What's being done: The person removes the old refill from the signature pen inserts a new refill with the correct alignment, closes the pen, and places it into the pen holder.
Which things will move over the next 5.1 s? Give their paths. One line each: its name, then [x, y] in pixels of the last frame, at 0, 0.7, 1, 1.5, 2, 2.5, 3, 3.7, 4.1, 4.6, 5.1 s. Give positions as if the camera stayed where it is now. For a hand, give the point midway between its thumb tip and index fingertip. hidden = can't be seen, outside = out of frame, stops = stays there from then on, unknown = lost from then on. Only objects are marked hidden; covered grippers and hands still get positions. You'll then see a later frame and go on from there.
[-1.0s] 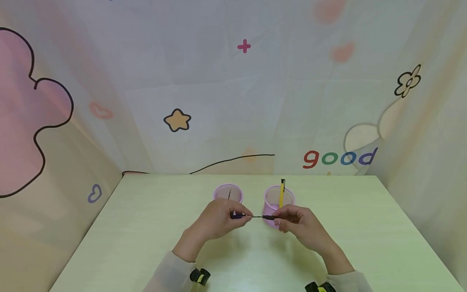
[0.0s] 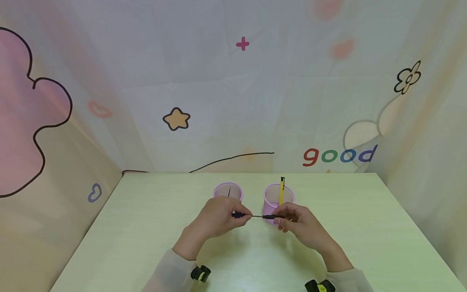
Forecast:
blue pen barrel: [238, 215] [238, 216] [237, 216] [234, 215] [233, 215] [234, 214] [235, 215] [235, 218] [236, 221] [237, 224] [239, 226]
black pen grip section: [271, 217] [270, 218] [270, 219] [272, 216] [273, 215] [274, 217] [276, 219] [275, 223] [276, 225] [276, 228] [276, 232]
thin pen refill: [254, 216] [253, 218] [253, 218] [251, 215] [249, 215] [250, 214] [251, 214] [251, 218] [252, 221] [254, 223] [255, 227]
left hand: [251, 213] [250, 215] [250, 214] [248, 212] [247, 212] [248, 212] [249, 212] [250, 215] [250, 218] [251, 221] [253, 223]
right hand: [273, 214] [274, 216] [274, 216] [274, 215] [275, 214] [276, 216] [277, 218] [277, 220] [279, 222] [280, 224] [279, 228]

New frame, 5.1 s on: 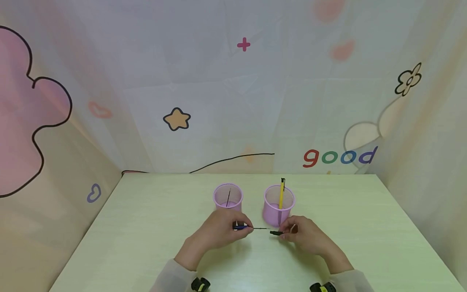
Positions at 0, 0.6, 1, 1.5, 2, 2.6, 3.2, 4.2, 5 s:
right hand: [279, 229] [280, 230] [279, 229] [280, 228] [280, 229] [281, 229] [277, 228] [267, 226] [262, 228]

